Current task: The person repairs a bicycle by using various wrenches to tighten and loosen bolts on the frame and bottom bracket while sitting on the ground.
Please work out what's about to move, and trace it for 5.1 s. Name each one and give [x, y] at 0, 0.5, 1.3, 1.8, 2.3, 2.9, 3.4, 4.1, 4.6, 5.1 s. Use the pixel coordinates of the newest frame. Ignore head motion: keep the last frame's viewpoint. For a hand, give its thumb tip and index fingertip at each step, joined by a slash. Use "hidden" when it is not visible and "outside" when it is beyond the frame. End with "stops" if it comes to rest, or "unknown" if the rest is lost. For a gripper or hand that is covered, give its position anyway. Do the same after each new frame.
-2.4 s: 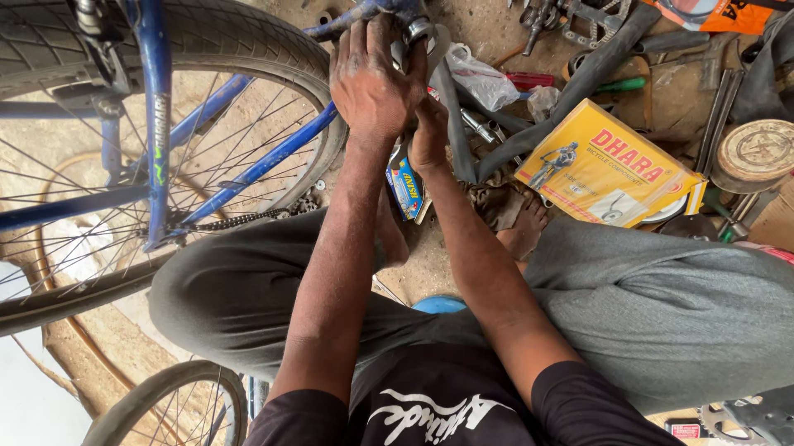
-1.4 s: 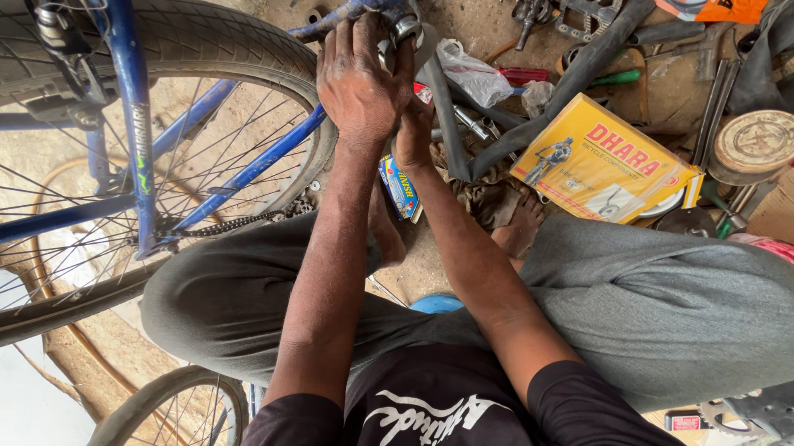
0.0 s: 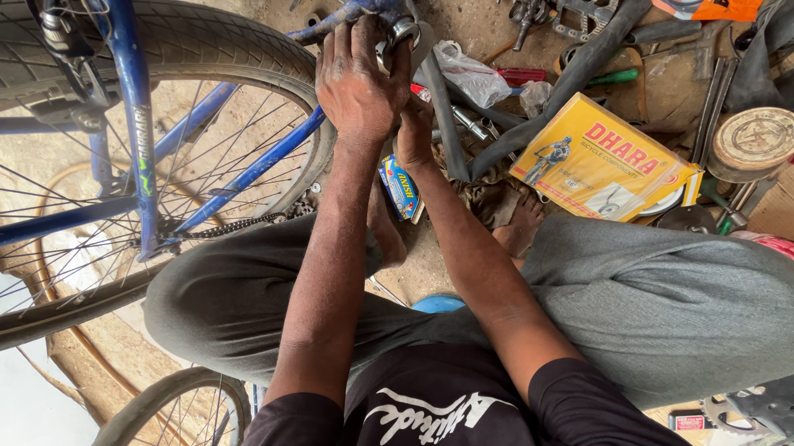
large silver open-ended wrench: [414, 84] [456, 85] [413, 95] [414, 92] [425, 90] [418, 92] [489, 55] [419, 88] stops
left hand: [405, 40]/[371, 13] [403, 40]/[370, 11] [390, 54]/[379, 37] [400, 43]/[380, 36] [404, 48]/[385, 43] [405, 46]/[387, 37] [406, 48]/[385, 43] [404, 51]/[386, 43] [405, 52]/[386, 40] [402, 49]/[375, 43]
right hand: [404, 94]/[388, 99] [450, 70]/[441, 90] [402, 94]/[387, 91] [404, 93]/[394, 104] [419, 86]/[411, 111] [410, 87]/[395, 99] [477, 53]/[479, 57] [408, 85]/[399, 105] [404, 82]/[391, 97] [406, 78]/[395, 95]

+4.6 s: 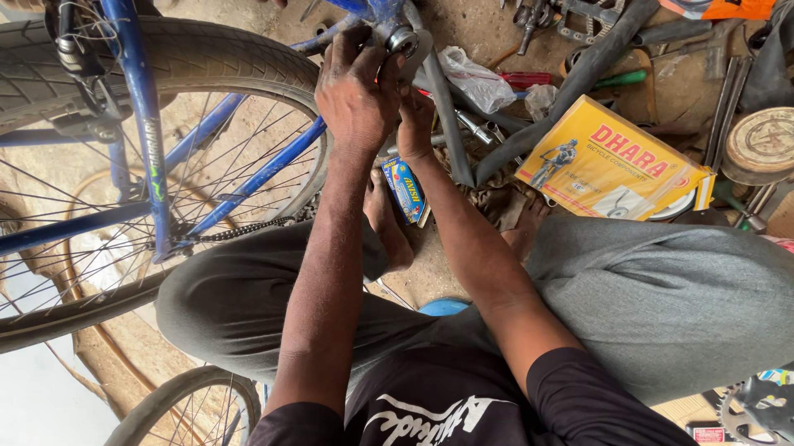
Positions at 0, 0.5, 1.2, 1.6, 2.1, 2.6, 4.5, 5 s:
large silver open-ended wrench: [416, 94] [417, 91] [431, 82] [439, 79] [517, 8] outside hidden [517, 23]
left hand: [401, 60]/[382, 49] [398, 57]/[372, 51] [387, 65]/[373, 52] [385, 80]/[371, 51] [406, 68]/[409, 62] [394, 44]/[415, 30] [408, 46]/[425, 26] [408, 52]/[417, 55]
right hand: [404, 89]/[392, 102] [406, 84]/[396, 101] [416, 75]/[411, 91] [417, 81]/[420, 86] [473, 22]/[497, 37] outside unknown

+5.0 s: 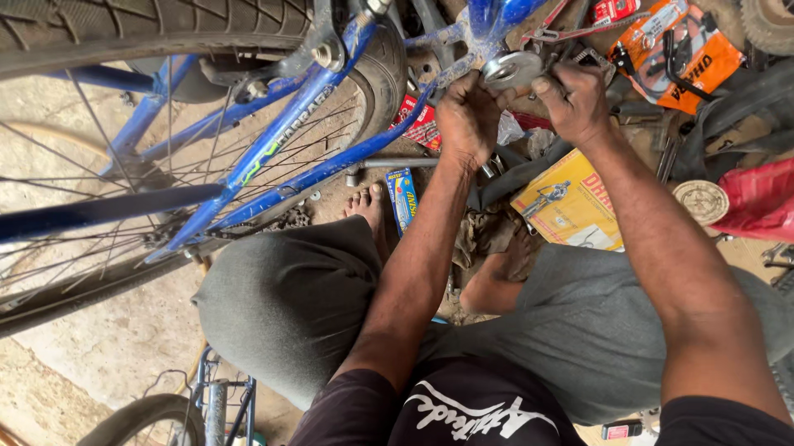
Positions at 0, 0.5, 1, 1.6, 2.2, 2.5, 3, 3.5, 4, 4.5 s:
large silver open-ended wrench: [546, 74] [554, 115] [537, 164] [519, 153] stops
blue bicycle: [283, 130] [283, 130] [283, 130] [283, 130] [304, 45] [298, 60] [306, 49] [304, 116] [281, 98] [285, 105]
round metal bottom bracket cup: [499, 72] [499, 72] [499, 72] [499, 72] [499, 72] [499, 72] [499, 72] [483, 77] [489, 56] [493, 62]
left hand: [474, 73]/[483, 78] [493, 56]/[514, 45] [495, 101]/[494, 97] [452, 134]/[433, 82] [372, 59]/[348, 44] [372, 56]/[348, 53] [379, 54]/[361, 57] [311, 161]/[317, 151] [176, 91]/[217, 115] [333, 89]/[331, 107]
right hand: [539, 85]/[546, 87] [544, 111]/[544, 126] [520, 86]/[500, 80] [413, 113]/[418, 96] [389, 90]/[399, 80] [348, 49]/[350, 24] [399, 71]/[406, 59] [465, 82]/[496, 62] [471, 59]/[496, 40] [473, 58]/[500, 37]

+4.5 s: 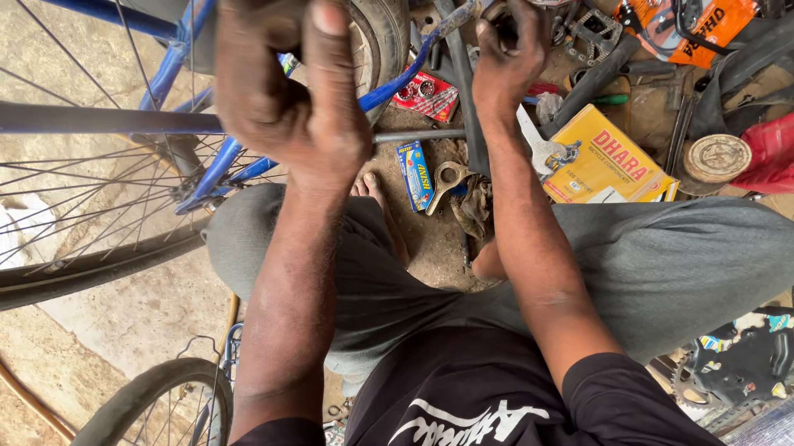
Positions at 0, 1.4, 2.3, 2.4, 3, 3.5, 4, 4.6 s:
blue bicycle: [285, 68] [286, 78] [285, 71] [285, 73] [278, 73] [286, 70] [287, 69] [306, 64]
left hand: outside/[313, 30] outside outside outside outside/[281, 4] outside/[292, 10] outside outside
right hand: [481, 21]/outside [497, 14]/[492, 16] outside/[501, 10] outside/[509, 5] [497, 19]/outside [498, 21]/[495, 24] outside/[491, 20] [486, 5]/outside

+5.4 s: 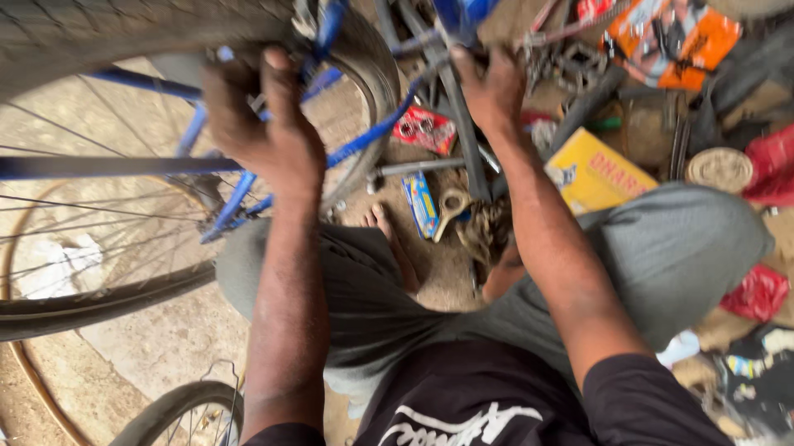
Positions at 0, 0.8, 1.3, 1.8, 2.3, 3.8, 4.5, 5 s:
blue bicycle: [304, 93] [252, 119] [252, 119] [252, 119] [252, 119] [279, 147] [265, 152] [270, 138]
left hand: [278, 59]/[273, 73] [443, 160]/[429, 124] [428, 132]/[404, 66] [386, 113]/[344, 58] [409, 95]/[375, 40] [279, 101]/[265, 88] [346, 106]/[339, 101] [381, 105]/[375, 99]
right hand: [471, 53]/[478, 66] [490, 43]/[472, 60] [414, 120]/[398, 122] [410, 185]/[408, 177] [425, 86]/[409, 68] [458, 72]/[481, 48] [453, 78]/[465, 56] [451, 72]/[475, 52]

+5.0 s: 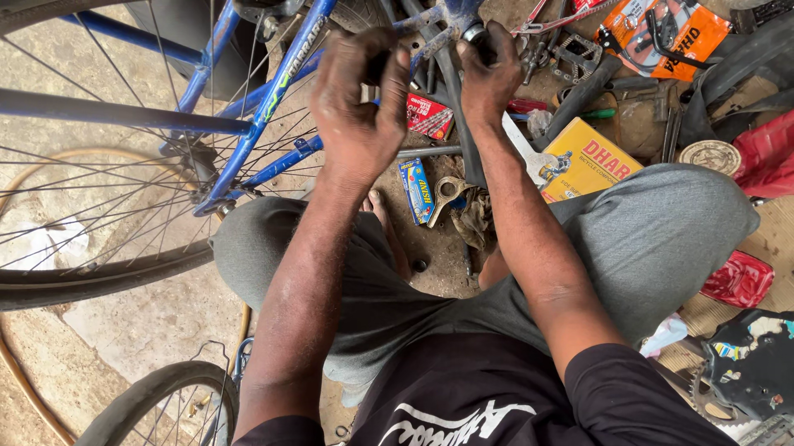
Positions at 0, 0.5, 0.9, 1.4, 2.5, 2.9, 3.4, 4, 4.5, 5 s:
left hand: [399, 50]/[394, 42] [415, 53]/[408, 39] [409, 51]/[403, 37] [411, 52]/[402, 36] [434, 72]/[424, 45] [432, 70]/[426, 44] [432, 64]/[423, 32] [432, 74]/[421, 46] [439, 82]/[433, 49] [444, 78]/[440, 50]
right hand: [461, 46]/[487, 27] [462, 45]/[483, 29] [464, 50]/[479, 27] [462, 43]/[494, 15] [474, 33]/[483, 32] [478, 33]/[481, 38] [471, 32]/[489, 29] [462, 55]/[459, 66] [476, 78]/[497, 55] [506, 144]/[514, 131]

